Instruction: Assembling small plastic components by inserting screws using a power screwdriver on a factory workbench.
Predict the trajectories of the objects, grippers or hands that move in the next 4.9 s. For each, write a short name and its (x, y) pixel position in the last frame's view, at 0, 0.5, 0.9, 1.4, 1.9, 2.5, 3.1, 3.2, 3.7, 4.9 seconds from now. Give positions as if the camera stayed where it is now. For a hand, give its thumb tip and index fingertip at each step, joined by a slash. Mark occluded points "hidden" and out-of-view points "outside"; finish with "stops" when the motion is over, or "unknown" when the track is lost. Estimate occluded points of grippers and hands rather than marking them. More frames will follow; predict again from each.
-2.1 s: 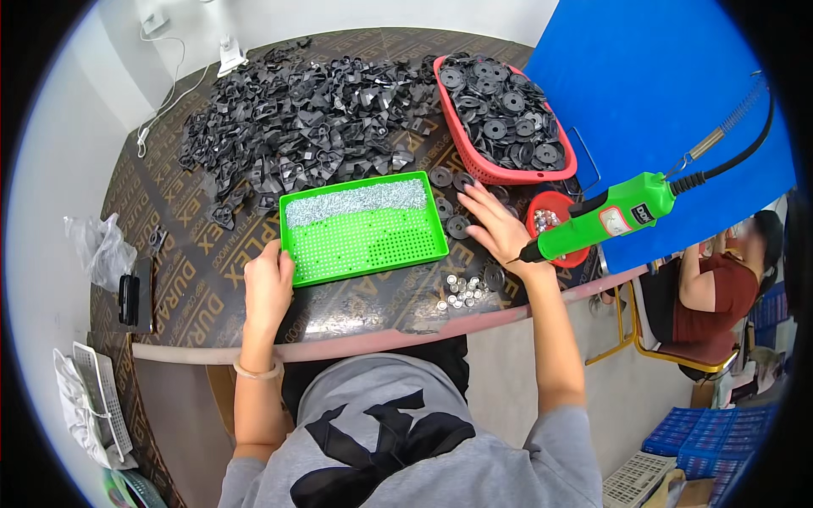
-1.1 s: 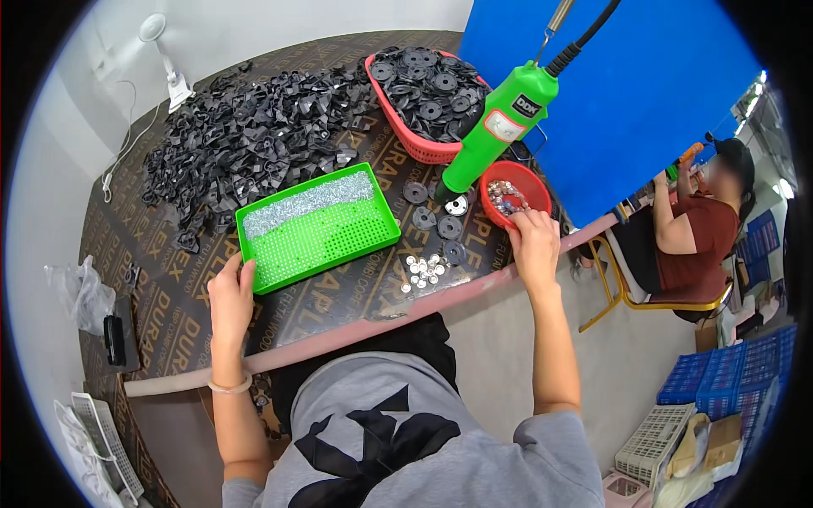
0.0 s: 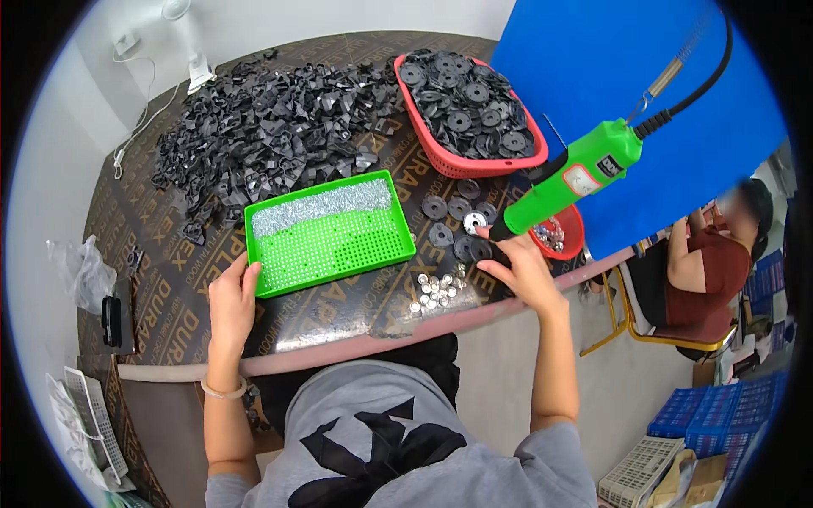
handful of black plastic discs: hidden (466, 97) (467, 103) (477, 108) (482, 102) (500, 116) (478, 196) (475, 210) (451, 215) (451, 215)
handful of black plastic housings: hidden hidden hidden hidden hidden hidden hidden hidden (213, 183) (230, 164)
left hand: (252, 262)/(248, 251) (422, 129)/(396, 51) (462, 140)/(462, 64) (461, 140)/(471, 79) (469, 128)/(491, 72) (473, 141)/(500, 108) (451, 212)/(483, 192) (447, 213)/(472, 197) (375, 240)/(381, 228) (264, 173)/(242, 143)
right hand: (483, 264)/(485, 233) (495, 84)/(520, 66) (462, 85)/(483, 77) (468, 85)/(481, 82) (480, 78)/(492, 73) (507, 107)/(520, 99) (497, 187)/(511, 185) (484, 194)/(511, 183) (513, 208)/(518, 202) (437, 281)/(452, 256)

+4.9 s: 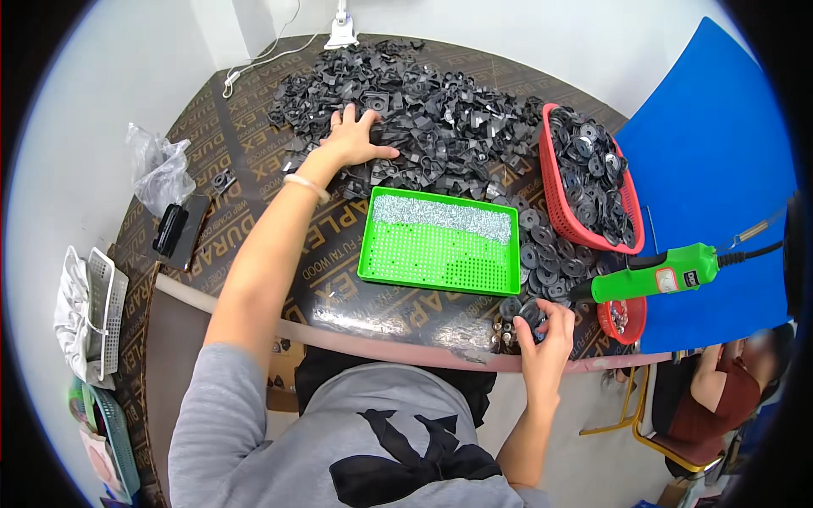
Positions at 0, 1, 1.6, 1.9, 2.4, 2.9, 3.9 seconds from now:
handful of black plastic housings: (360, 132) (317, 263) (311, 253) stops
black plastic housing: hidden hidden (314, 294) (358, 310) (420, 324) (430, 330) (420, 323)
black plastic disc: (533, 317) (502, 323) (465, 314) (467, 317) (473, 323) (463, 332) (456, 327)
left hand: (392, 156)/(378, 118) (336, 298)/(330, 247) (326, 300)/(304, 283) (371, 320)/(356, 304) (429, 341)/(428, 301) (427, 354)/(431, 305) (419, 344)/(416, 296)
right hand: (521, 321)/(542, 304) (503, 328)/(509, 318) (481, 318)/(493, 304) (470, 320)/(484, 307) (484, 321)/(483, 307) (473, 327)/(469, 313) (520, 345)/(527, 339)

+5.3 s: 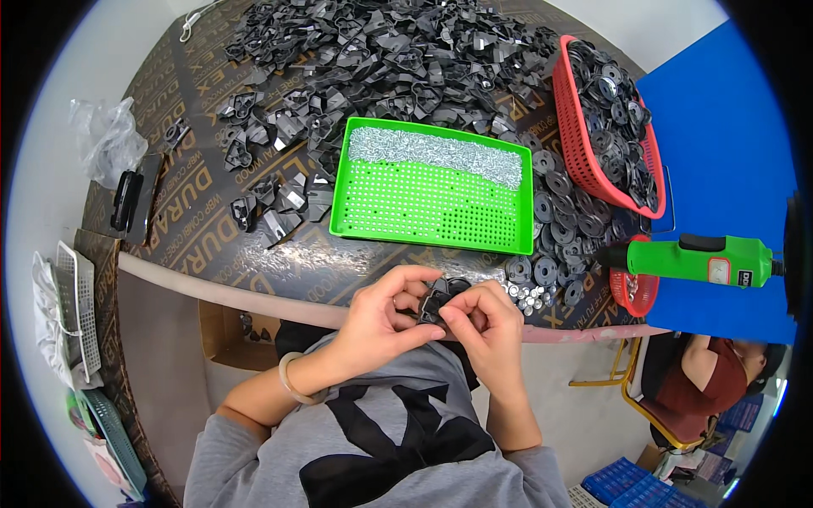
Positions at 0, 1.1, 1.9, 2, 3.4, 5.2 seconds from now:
black plastic housing: (438, 301) (432, 303) (413, 290) (413, 289) (431, 305) (316, 272)
black plastic disc: hidden hidden (453, 295) (454, 294) (436, 307) (316, 276)
small silver metal insert: (442, 309) (432, 307) (415, 290) (415, 289) hidden hidden
left hand: (437, 332)/(438, 272) (431, 336)/(431, 270) (412, 324)/(405, 251) (412, 323)/(405, 251) (429, 341)/(431, 271) (295, 253)/(283, 237)
right hand: (444, 309)/(454, 308) (456, 300)/(467, 302) (448, 314)/(467, 271) (448, 313)/(467, 271) (436, 333)/(442, 280) (484, 271)/(491, 255)

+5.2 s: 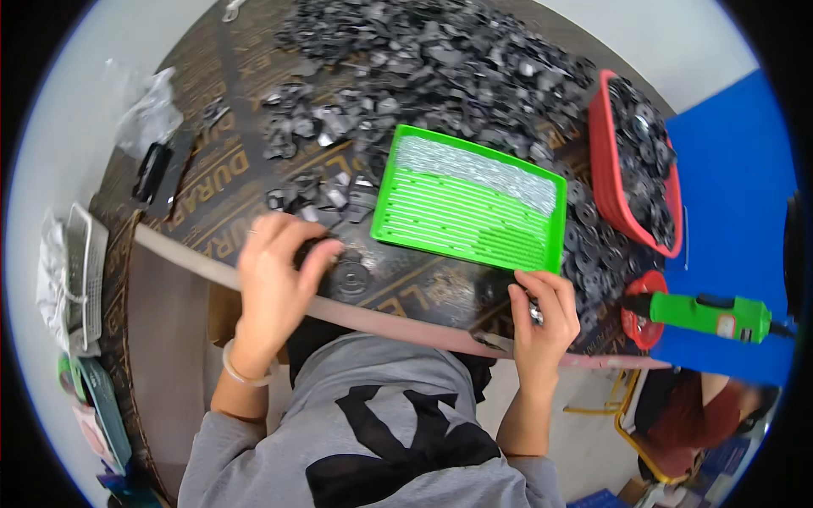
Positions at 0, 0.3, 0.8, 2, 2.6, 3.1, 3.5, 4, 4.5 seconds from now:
black plastic housing: hidden (304, 214) (433, 302) (468, 318) stops
small silver metal insert: hidden (544, 320) (523, 312) (468, 320) stops
black plastic disc: hidden (540, 289) (540, 289) (540, 289) (540, 289) (540, 289) (548, 303) (546, 326) (502, 332)
left hand: (329, 250)/(319, 233) (315, 224)/(308, 201) (417, 304)/(434, 276) (460, 314)/(475, 286) (459, 353)/(480, 284) (456, 352)/(476, 278) (456, 353)/(475, 278) (458, 358)/(481, 282) (460, 355)/(482, 280)
right hand: (510, 288)/(519, 274) (531, 317)/(540, 308) (521, 316)/(535, 310) (471, 320)/(483, 320) (475, 323)/(483, 324) (524, 292)/(556, 283) (533, 300)/(562, 301) (543, 321)/(546, 303) (499, 344)/(502, 333)

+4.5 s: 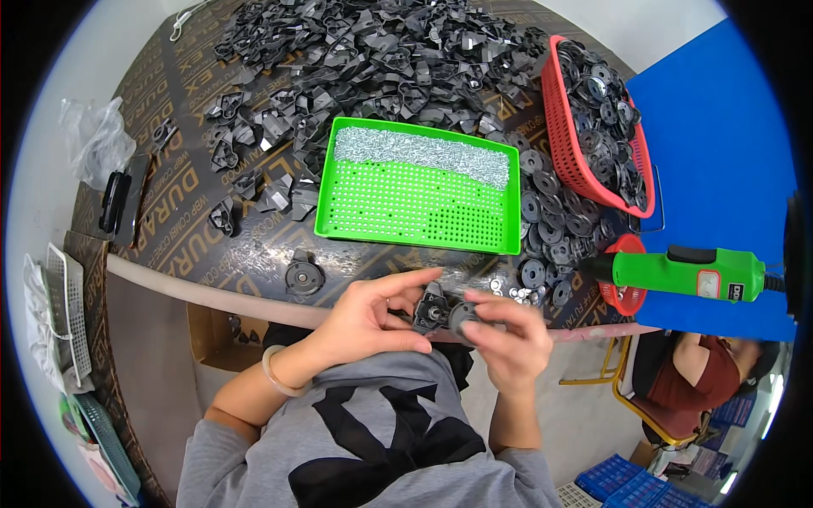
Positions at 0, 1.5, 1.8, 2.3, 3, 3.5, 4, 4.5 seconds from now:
black plastic housing: (432, 310) (425, 319) (427, 320) (424, 314) (343, 281) (342, 272) stops
black plastic disc: (465, 319) (429, 323) (429, 323) (425, 317) (344, 284) (342, 274) stops
black plastic housing: (224, 217) (224, 217) (224, 217) (224, 217) (220, 217) (212, 215) (417, 328) (445, 315)
left hand: (427, 346)/(441, 266) (421, 353)/(443, 279) (423, 355)/(443, 281) (420, 333)/(437, 282) (224, 235)/(217, 192) (224, 222)/(203, 182) (429, 361)/(434, 295) (450, 348)/(460, 286)
right hand: (465, 332)/(466, 320) (437, 344)/(430, 324) (434, 343)/(443, 328) (436, 317)/(446, 304) (353, 279)/(361, 266) (370, 280)/(381, 267) (496, 305)/(506, 299) (497, 304)/(504, 298)

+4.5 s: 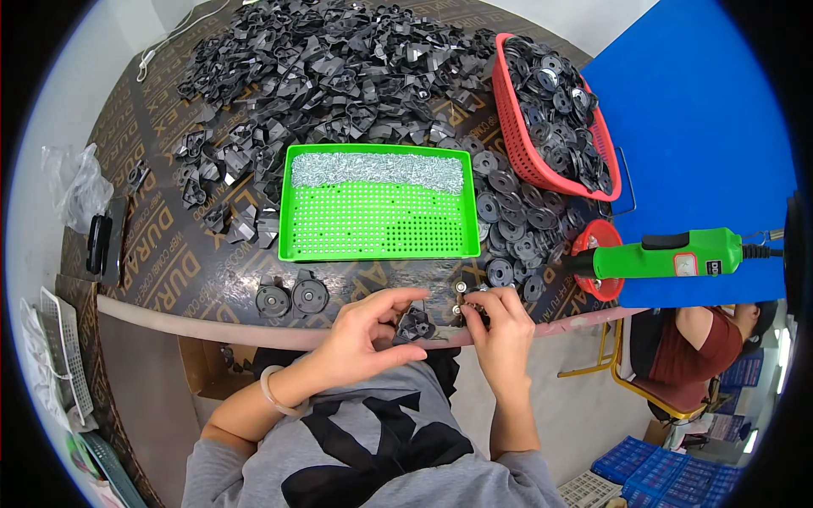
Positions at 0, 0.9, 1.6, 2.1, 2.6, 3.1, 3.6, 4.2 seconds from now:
small silver metal insert: (462, 302) (423, 323) (418, 321) stops
black plastic disc: (499, 272) (499, 272) (499, 272) (499, 272) (500, 273) (507, 303) (523, 316) (507, 319)
right hand: (469, 308)/(475, 301) (426, 322)/(430, 316) (428, 315)/(439, 314) (479, 297)/(484, 294) (491, 282)/(519, 267) (514, 294)/(513, 286) (523, 310)/(518, 284) (516, 314)/(510, 290)

